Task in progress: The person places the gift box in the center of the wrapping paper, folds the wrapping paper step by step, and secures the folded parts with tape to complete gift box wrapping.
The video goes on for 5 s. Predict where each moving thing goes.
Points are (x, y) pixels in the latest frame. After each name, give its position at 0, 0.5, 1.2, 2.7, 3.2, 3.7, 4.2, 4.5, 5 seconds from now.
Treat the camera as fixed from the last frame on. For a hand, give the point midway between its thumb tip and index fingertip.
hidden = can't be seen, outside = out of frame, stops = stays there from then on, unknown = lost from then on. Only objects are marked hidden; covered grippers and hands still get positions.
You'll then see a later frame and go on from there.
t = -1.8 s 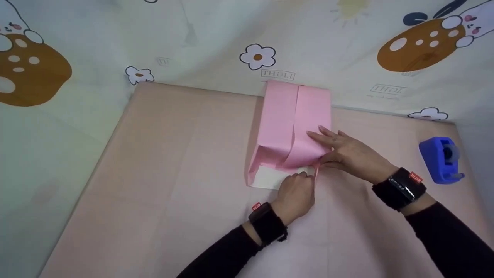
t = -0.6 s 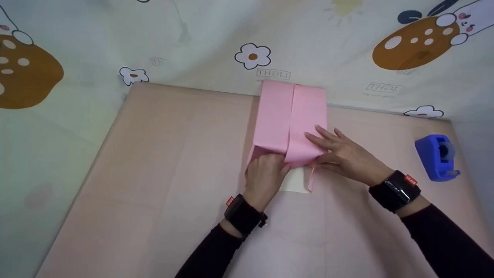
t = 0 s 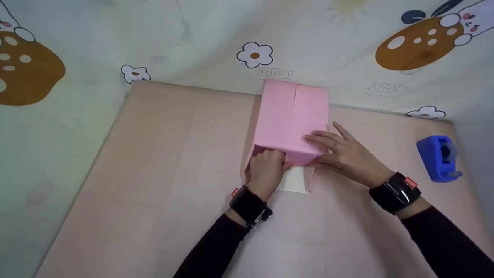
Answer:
left hand: (285, 167) (284, 164) (285, 166) (285, 170) (312, 195) (315, 193) (304, 194) (298, 198) (284, 210)
right hand: (312, 165) (310, 150) (305, 146) stops

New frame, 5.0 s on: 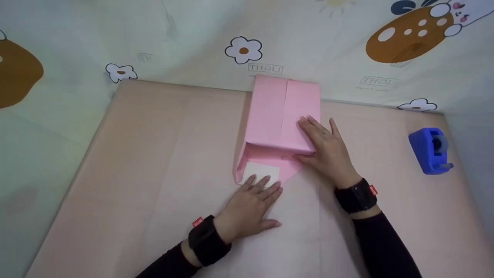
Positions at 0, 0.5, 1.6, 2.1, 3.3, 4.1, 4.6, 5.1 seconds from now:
left hand: (278, 208) (248, 191) (239, 162) (240, 160) (238, 173) (235, 182) (257, 174) (264, 167)

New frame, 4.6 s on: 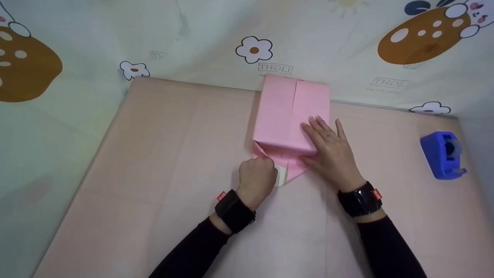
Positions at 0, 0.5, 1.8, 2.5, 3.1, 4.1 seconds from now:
left hand: (263, 173) (271, 166) (281, 140) (289, 142) stops

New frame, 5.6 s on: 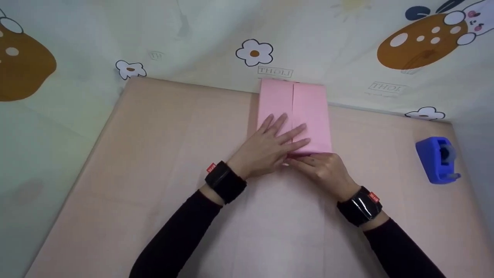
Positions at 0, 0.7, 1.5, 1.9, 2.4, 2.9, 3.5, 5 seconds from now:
left hand: (296, 149) (296, 153) (297, 152) (292, 148) (287, 147) stops
right hand: (289, 164) (290, 165) (298, 150) (302, 140) (319, 142) (475, 175) (453, 172) (451, 190)

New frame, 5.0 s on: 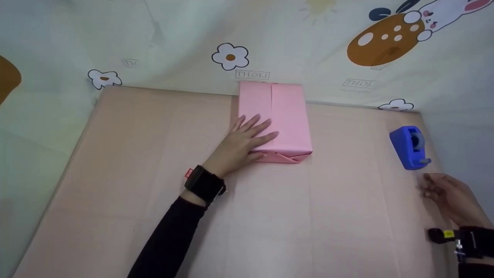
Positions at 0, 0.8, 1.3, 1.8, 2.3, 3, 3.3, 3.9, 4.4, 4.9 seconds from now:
piece of clear tape: (425, 171) (420, 170) (420, 170) (387, 195) (283, 177) (275, 157) (276, 157) (278, 151) (274, 151) (273, 148)
right hand: (423, 176) (415, 177) (414, 177) (382, 197) (281, 185) (269, 160) (270, 159) (275, 152) (272, 156) (271, 147)

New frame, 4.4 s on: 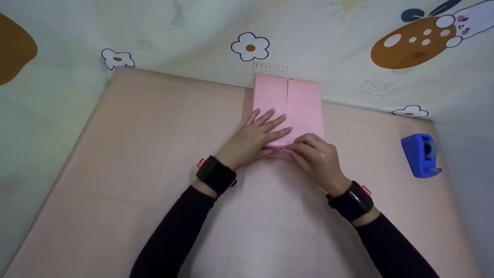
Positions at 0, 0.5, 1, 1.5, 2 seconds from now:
right hand: (284, 153) (285, 143) (285, 131) (295, 118) unknown

